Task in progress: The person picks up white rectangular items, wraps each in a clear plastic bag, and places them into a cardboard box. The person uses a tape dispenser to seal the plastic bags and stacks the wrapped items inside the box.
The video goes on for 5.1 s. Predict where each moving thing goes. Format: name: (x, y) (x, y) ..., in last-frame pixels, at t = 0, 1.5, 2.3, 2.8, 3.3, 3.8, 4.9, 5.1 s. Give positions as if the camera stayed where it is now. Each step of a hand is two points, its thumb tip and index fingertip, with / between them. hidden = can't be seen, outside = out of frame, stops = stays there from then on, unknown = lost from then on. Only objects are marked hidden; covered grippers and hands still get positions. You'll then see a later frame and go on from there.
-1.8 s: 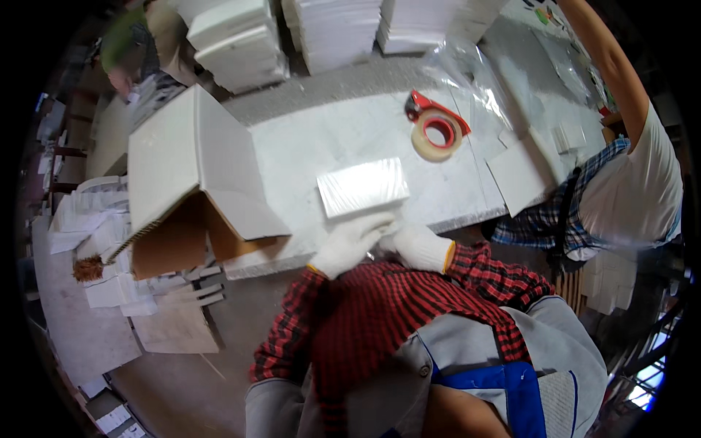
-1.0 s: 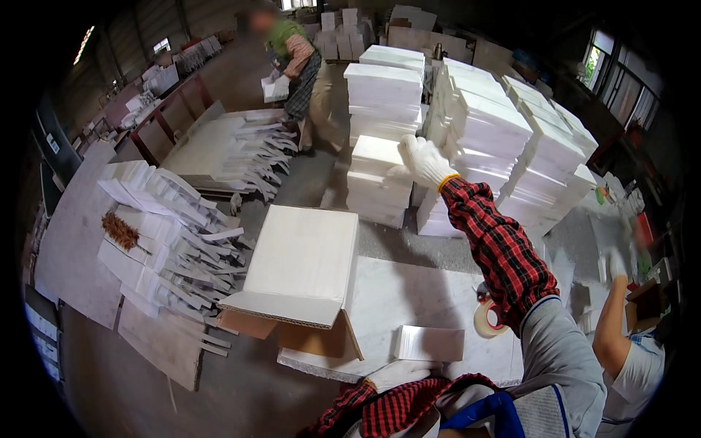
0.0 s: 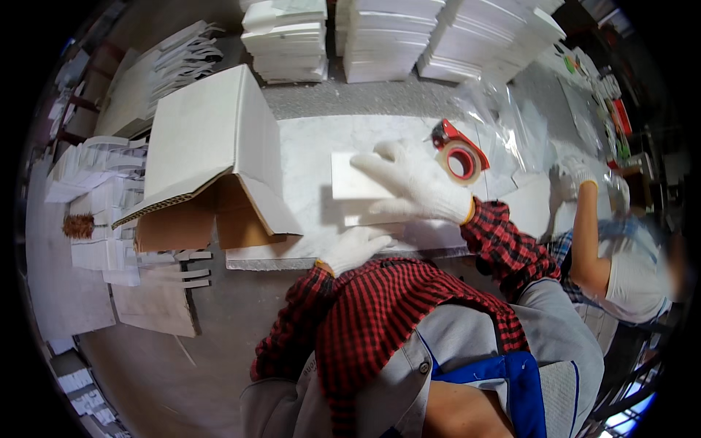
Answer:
white marble tile: (378, 175) (384, 200) stops
clear plastic wrap: (373, 222) (365, 241) (376, 248) (384, 236) (375, 174) (372, 173) (382, 183) (382, 184)
left hand: (389, 238)/(395, 233) (324, 190)/(315, 168) (358, 268)/(362, 256) (352, 231)/(356, 219) (335, 157)/(349, 154) (350, 166)/(346, 159) (358, 177)/(359, 169) (358, 178)/(359, 171)
right hand: (372, 210)/(357, 156) (397, 260)/(394, 251) (404, 260)/(394, 256) (440, 249)/(419, 258) (400, 137)/(383, 136) (398, 164)/(400, 167) (286, 30)/outside (285, 37)/outside

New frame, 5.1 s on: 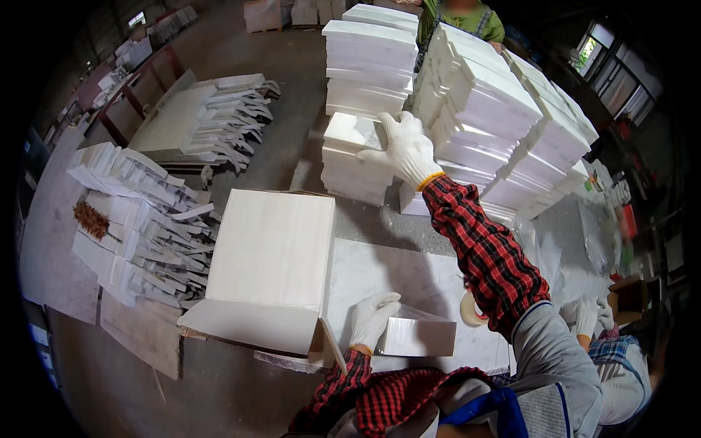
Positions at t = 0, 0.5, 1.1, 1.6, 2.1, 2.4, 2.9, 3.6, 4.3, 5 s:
grey-veined white marble tile: (357, 131) (360, 129) (364, 136) (421, 336) (416, 334) (422, 336) stops
clear plastic wrap: (414, 313) (415, 313) (414, 313) (406, 297) (405, 297) (406, 297) (422, 294) (440, 338) (422, 336) (418, 339)
left hand: (395, 305)/(396, 297) (395, 305)/(396, 297) (396, 304)/(395, 295) (384, 297)/(389, 291) (390, 295)/(389, 286) (393, 285)/(389, 274) (405, 292)/(400, 272) (424, 356)/(438, 333) (412, 350)/(424, 312) (411, 350)/(417, 304)
right hand: (363, 158)/(383, 118) (368, 156)/(385, 114) (358, 159)/(368, 127) (418, 360)/(421, 323) (414, 357)/(415, 322) (417, 355)/(424, 310) (445, 297)/(432, 256) (436, 371)/(435, 366) (428, 348)/(435, 318) (418, 361)/(427, 319)

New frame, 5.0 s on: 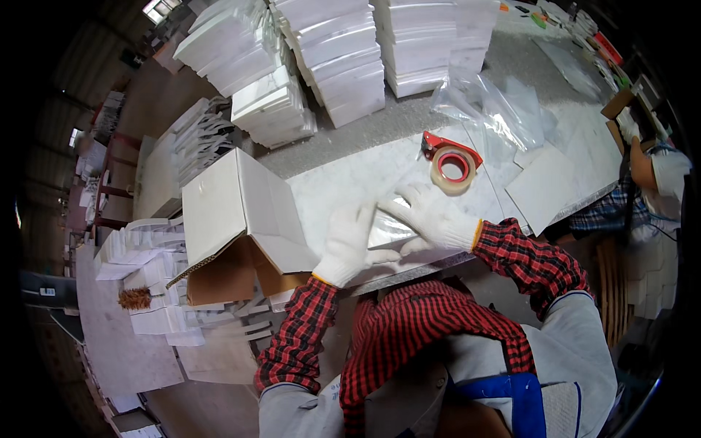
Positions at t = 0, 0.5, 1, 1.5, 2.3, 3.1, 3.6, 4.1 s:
stack of white tiles: (389, 227) (383, 221) (394, 242) (392, 235) (389, 235) (409, 324) (286, 321) (254, 276)
clear plastic wrap: (389, 228) (384, 219) (395, 242) (394, 235) (393, 233) (416, 320) (290, 321) (254, 277)
left hand: (391, 243)/(367, 194) (366, 224)/(361, 221) (390, 276)/(352, 225) (393, 259)/(347, 220) (402, 244)/(354, 215) (188, 337)/(177, 318) (215, 181)/(221, 146) (225, 175)/(232, 136)
right hand: (404, 251)/(385, 204) (395, 203)/(398, 204) (416, 263)/(418, 205) (426, 223)/(427, 189) (405, 249)/(369, 210) (415, 340)/(403, 304) (299, 342)/(295, 325) (258, 276)/(262, 254)

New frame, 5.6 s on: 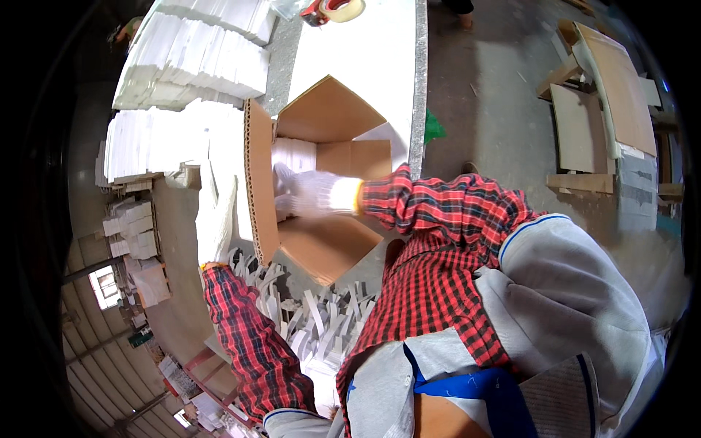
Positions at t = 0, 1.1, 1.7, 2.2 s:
stack of white tiles: (291, 181) (298, 178) (321, 170) (318, 158)
clear plastic wrap: (291, 181) (298, 178) (321, 170) (318, 158)
white cardboard box: (298, 178) (300, 183) (294, 184) (282, 166)
left hand: (232, 182)/(207, 162) (225, 251)/(234, 221) (289, 242)/(294, 227) (245, 282)/(238, 288)
right hand: (276, 203)/(281, 179) (368, 132)/(365, 94) (310, 100)/(336, 81) (279, 100)/(326, 98)

